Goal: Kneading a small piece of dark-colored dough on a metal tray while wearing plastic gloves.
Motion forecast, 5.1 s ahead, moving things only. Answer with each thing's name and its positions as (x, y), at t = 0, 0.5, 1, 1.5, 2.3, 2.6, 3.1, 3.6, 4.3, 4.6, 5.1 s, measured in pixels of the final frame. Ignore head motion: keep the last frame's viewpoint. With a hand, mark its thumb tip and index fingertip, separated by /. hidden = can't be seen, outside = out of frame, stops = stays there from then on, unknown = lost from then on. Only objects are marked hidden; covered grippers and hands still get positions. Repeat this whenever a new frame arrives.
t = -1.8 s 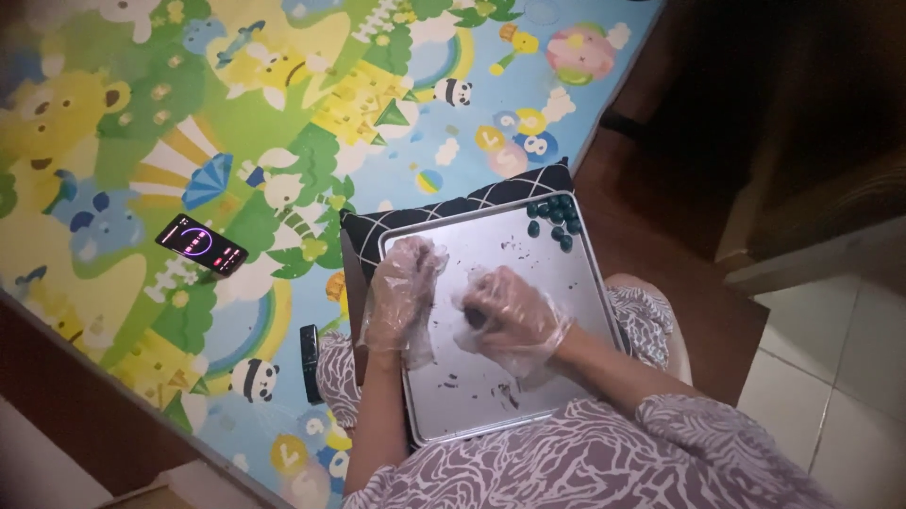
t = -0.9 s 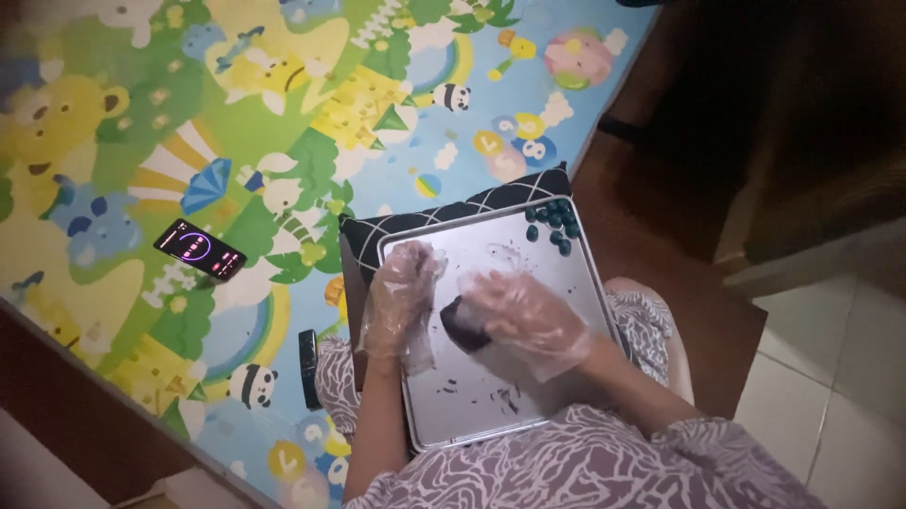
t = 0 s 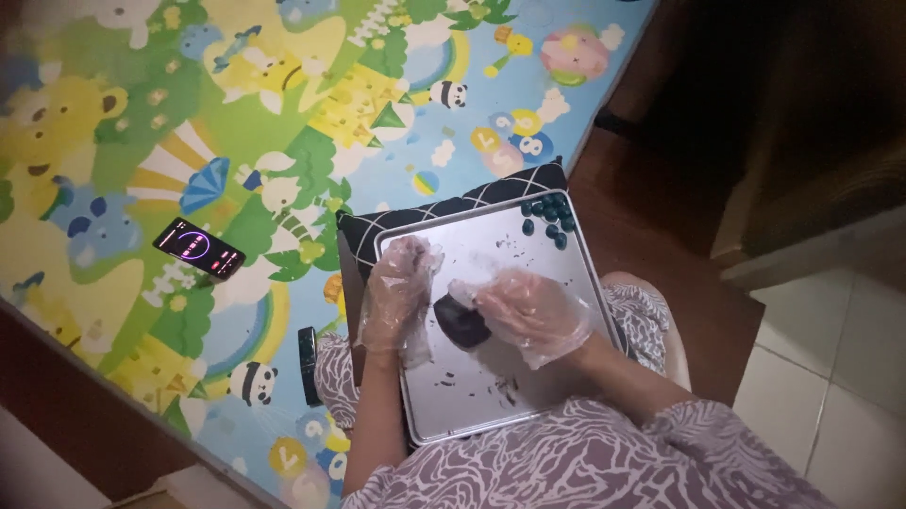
lump of dark dough: (463, 321) (457, 309) (480, 313) (493, 307) (472, 311) (481, 309) (478, 313) (475, 318) (488, 320) (488, 320) (480, 299)
left hand: (436, 252)/(429, 250) (435, 248)/(428, 250) (439, 244)/(429, 244) (435, 245)/(426, 241) (438, 245)/(428, 247) (438, 244)/(428, 245) (434, 246)/(426, 246) (435, 245)/(429, 246) (494, 321)/(474, 304) (564, 365)/(571, 332) (540, 287)/(532, 276)
right hand: (466, 288)/(464, 270) (442, 352)/(419, 303) (477, 333)/(466, 288) (512, 322)/(501, 301) (461, 356)/(444, 308) (462, 325)/(456, 316) (486, 347)/(468, 318) (498, 316)/(477, 309) (606, 332)/(587, 254) (564, 242)/(522, 201) (413, 370)/(387, 318)

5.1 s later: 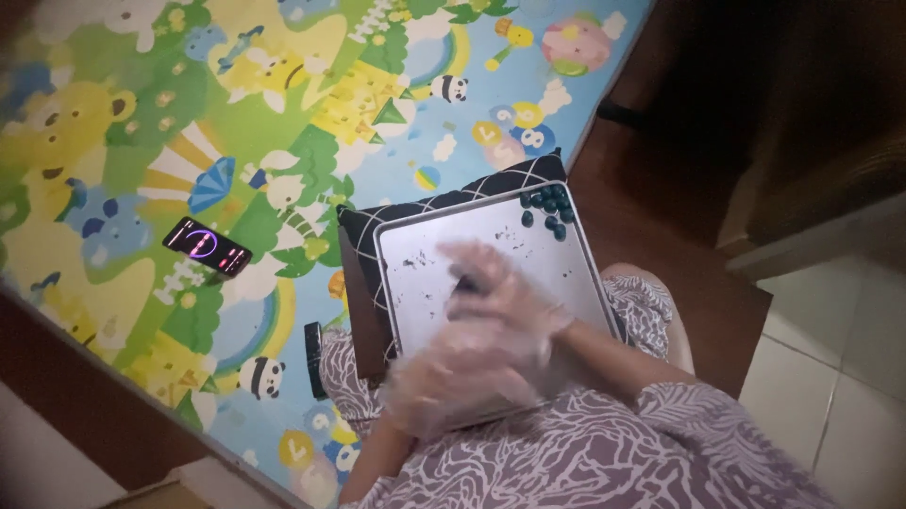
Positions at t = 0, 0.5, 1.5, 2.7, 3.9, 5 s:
lump of dark dough: (469, 291) (466, 313) (472, 309) (463, 300) stops
left hand: (531, 279)/(523, 269) (435, 250)/(427, 257) (427, 244)/(425, 252) (431, 250)/(429, 248) (427, 249)/(424, 253) (436, 248)/(428, 253)
right hand: (402, 360)/(377, 310) (456, 333)/(456, 320) (469, 322)/(446, 311) (443, 357)/(436, 295) (461, 327)/(442, 303) (472, 302)/(462, 277)

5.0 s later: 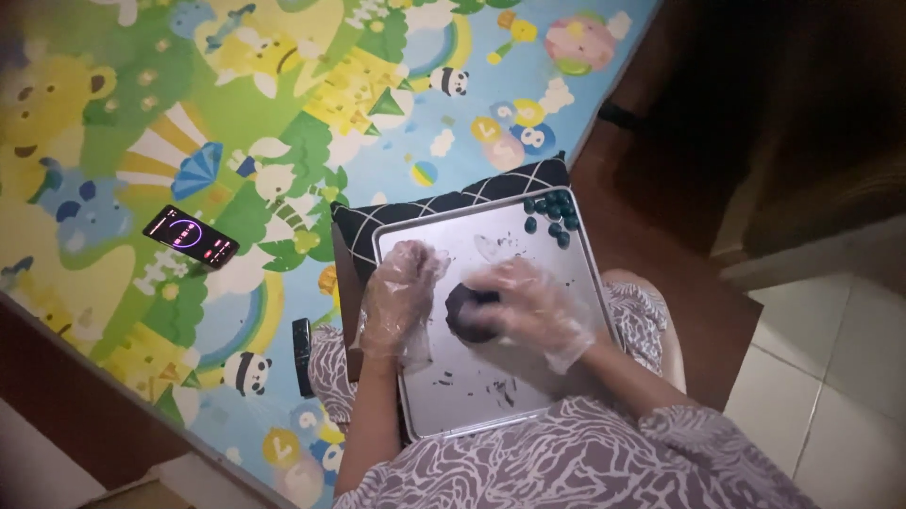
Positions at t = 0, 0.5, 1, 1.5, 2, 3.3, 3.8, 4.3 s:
lump of dark dough: (474, 312) (462, 322) (464, 328) (473, 332) (499, 306) (481, 312) (470, 304) (488, 320)
right hand: (478, 316)/(467, 289) (453, 342)/(444, 315) (463, 353)/(452, 328) (481, 352)/(472, 332) (487, 331)/(470, 314) (470, 362)/(457, 282) (461, 299)/(449, 291) (489, 333)/(459, 303)

